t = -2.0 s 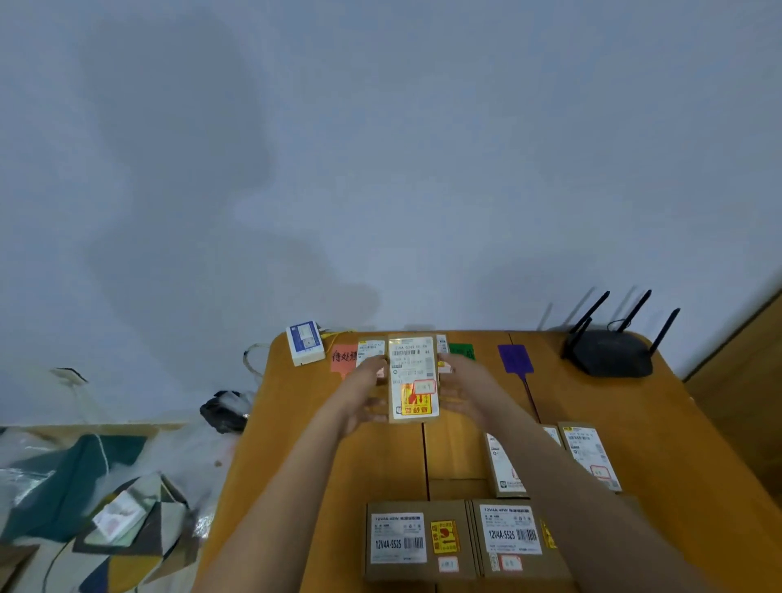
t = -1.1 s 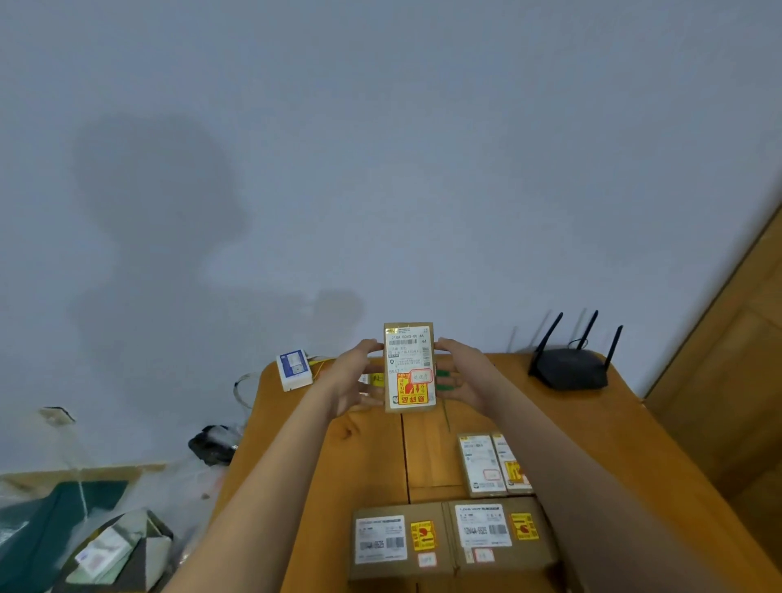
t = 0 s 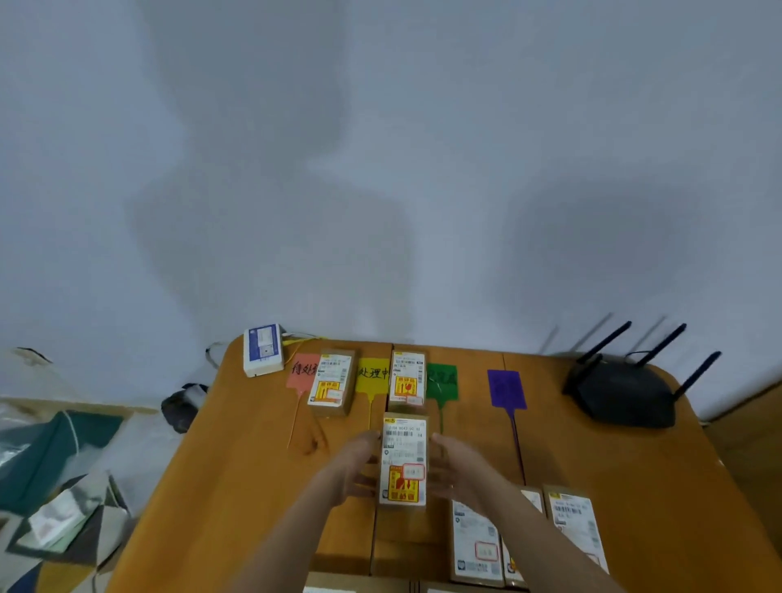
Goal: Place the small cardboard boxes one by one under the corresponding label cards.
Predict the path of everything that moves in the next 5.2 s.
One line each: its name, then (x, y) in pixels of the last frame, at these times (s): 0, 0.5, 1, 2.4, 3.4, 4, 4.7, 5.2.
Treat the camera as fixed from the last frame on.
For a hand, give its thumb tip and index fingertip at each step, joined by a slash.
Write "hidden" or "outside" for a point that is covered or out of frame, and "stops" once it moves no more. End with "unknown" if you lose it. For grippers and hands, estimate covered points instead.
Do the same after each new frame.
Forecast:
small cardboard box with yellow sticker: (403, 461) (403, 447) stops
small cardboard box with white label: (475, 543) (475, 543) (475, 543) (471, 481) (442, 478) (445, 495) (508, 504) (494, 431)
left hand: (382, 431)/(388, 442) (382, 422)/(391, 432) (382, 422)/(386, 430) (454, 455)/(464, 471) (370, 454)/(404, 459) (379, 470)/(408, 475) (488, 480)/(493, 486) (481, 406)/(490, 415)
right hand: (432, 442)/(422, 452) (418, 430)/(413, 436) (425, 432)/(421, 436) (508, 464)/(492, 476) (517, 472)/(492, 462) (512, 491)/(489, 488) (566, 496)/(548, 504) (520, 411)/(510, 428)

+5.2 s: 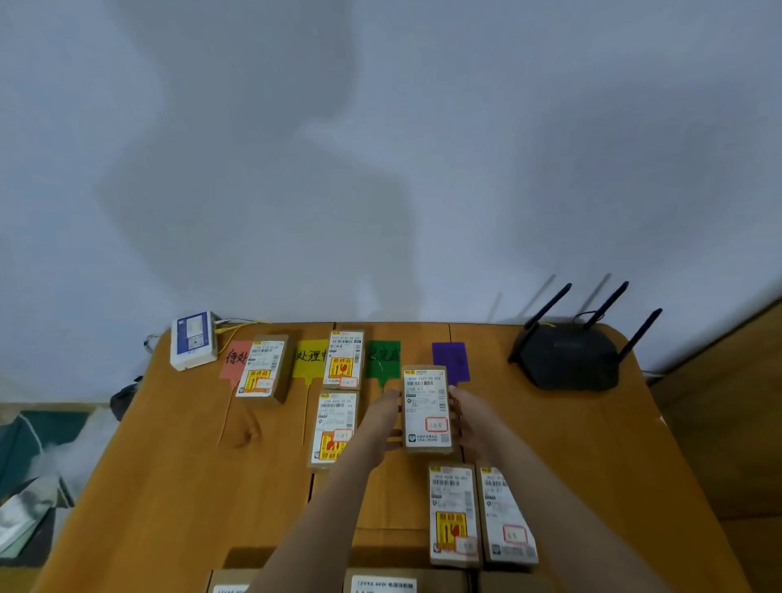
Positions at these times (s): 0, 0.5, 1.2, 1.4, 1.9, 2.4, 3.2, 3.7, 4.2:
small cardboard box with white label: (426, 408) (419, 388) (418, 370) stops
small cardboard box with yellow sticker: (453, 514) (453, 514) (453, 514) (453, 514) (451, 510) (449, 508) (421, 477) (401, 423) (390, 436)
left hand: (400, 388)/(410, 396) (398, 368)/(407, 378) (390, 368)/(391, 366) (391, 403)/(391, 404) (427, 501)/(429, 503) (437, 493)/(448, 513) (389, 461)/(398, 462) (320, 417)/(357, 405) (307, 425)/(343, 411)
right hand: (443, 389)/(434, 407) (435, 368)/(425, 376) (454, 359)/(451, 370) (478, 391)/(473, 401) (486, 486)/(469, 508) (468, 475)/(470, 490) (453, 462)/(443, 478) (487, 395)/(445, 403) (493, 397)/(438, 415)

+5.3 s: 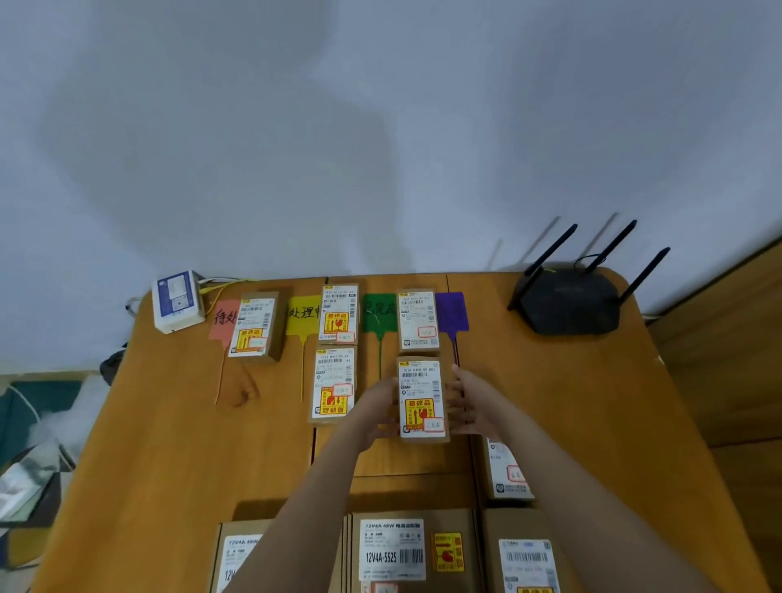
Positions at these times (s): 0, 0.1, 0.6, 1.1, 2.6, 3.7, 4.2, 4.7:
small cardboard box with white label: (507, 470) (507, 470) (507, 470) (507, 470) (505, 458) (542, 384) (503, 333) (496, 317)
left hand: (405, 379)/(411, 389) (406, 375)/(413, 386) (410, 370)/(414, 378) (450, 411)/(458, 410) (460, 431)/(472, 419) (529, 354)/(526, 362) (497, 317)/(509, 324) (492, 307)/(502, 312)
right hand: (448, 369)/(441, 390) (449, 366)/(442, 386) (448, 364)/(445, 381) (522, 402)/(520, 405) (572, 435)/(534, 427) (582, 354)/(560, 369) (526, 316)/(514, 327) (513, 308)/(509, 313)

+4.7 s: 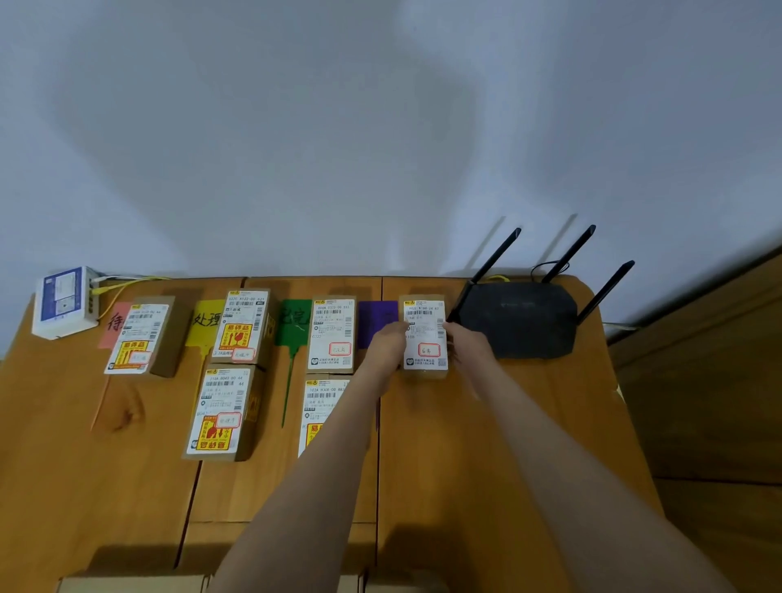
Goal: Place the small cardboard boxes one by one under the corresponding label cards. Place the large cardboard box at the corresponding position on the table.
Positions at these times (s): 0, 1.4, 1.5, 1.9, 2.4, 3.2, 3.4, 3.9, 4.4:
wide flat cardboard adapter box: (134, 586) (134, 586) (134, 586) (134, 586) (134, 586) outside outside outside outside
left hand: (413, 327)/(422, 335) outside/(126, 577) outside outside outside outside outside outside outside
right hand: (439, 328)/(432, 335) (154, 576)/(217, 537) outside/(143, 568) outside outside outside outside (5, 551)/(47, 530) outside/(57, 540)

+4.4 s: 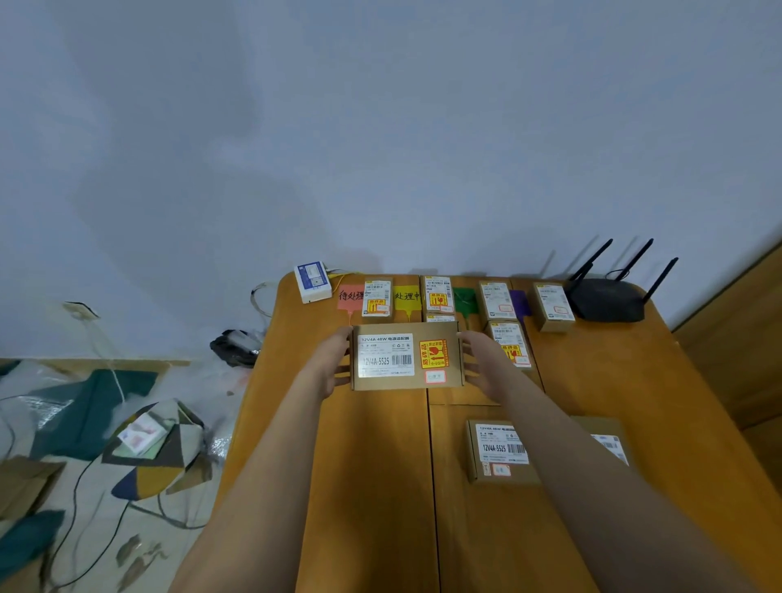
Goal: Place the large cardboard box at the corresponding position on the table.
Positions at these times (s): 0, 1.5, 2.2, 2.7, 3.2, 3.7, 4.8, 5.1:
wide flat cardboard adapter box: (407, 356) (445, 296) (439, 327) (440, 359) (436, 359) (447, 387) stops
wide flat cardboard adapter box: (507, 450) (507, 450) (507, 450) (507, 450) (507, 450) (515, 451) (518, 373) (511, 345)
left hand: (354, 326)/(366, 336) (356, 276)/(378, 291) (374, 319)/(386, 331) (400, 359)/(410, 368) (395, 360)/(401, 371) (449, 423)/(452, 429) (451, 350)/(463, 354) (396, 303)/(424, 322)
right hand: (455, 338)/(459, 337) (532, 286)/(507, 297) (498, 323)/(483, 330) (471, 364)/(467, 366) (472, 369)/(467, 378) (542, 430)/(544, 438) (582, 358)/(570, 375) (668, 303)/(599, 341)

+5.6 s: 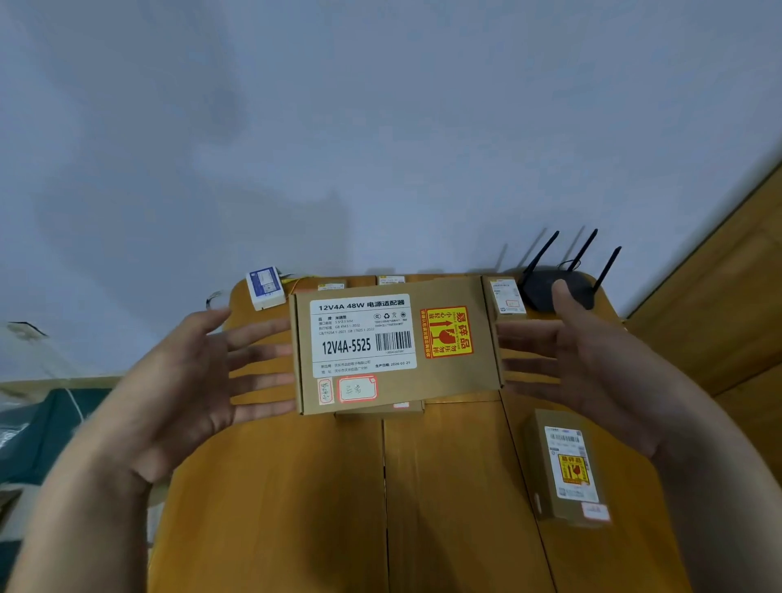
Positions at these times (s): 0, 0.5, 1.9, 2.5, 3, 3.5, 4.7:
wide flat cardboard adapter box: (396, 345) (390, 344) (375, 351) (610, 349) (621, 333) (566, 314) (581, 327)
left hand: (240, 309)/(296, 328) (241, 308)/(297, 326) (271, 314)/(315, 332) (449, 325)/(469, 338) (535, 344)/(526, 349) (510, 327)/(508, 337) (575, 413)/(582, 428)
right hand: (545, 291)/(490, 335) (534, 297)/(487, 336) (510, 313)/(479, 341) (633, 322)/(595, 346) (633, 336)/(617, 348) (575, 331)/(570, 338) (608, 411)/(592, 441)

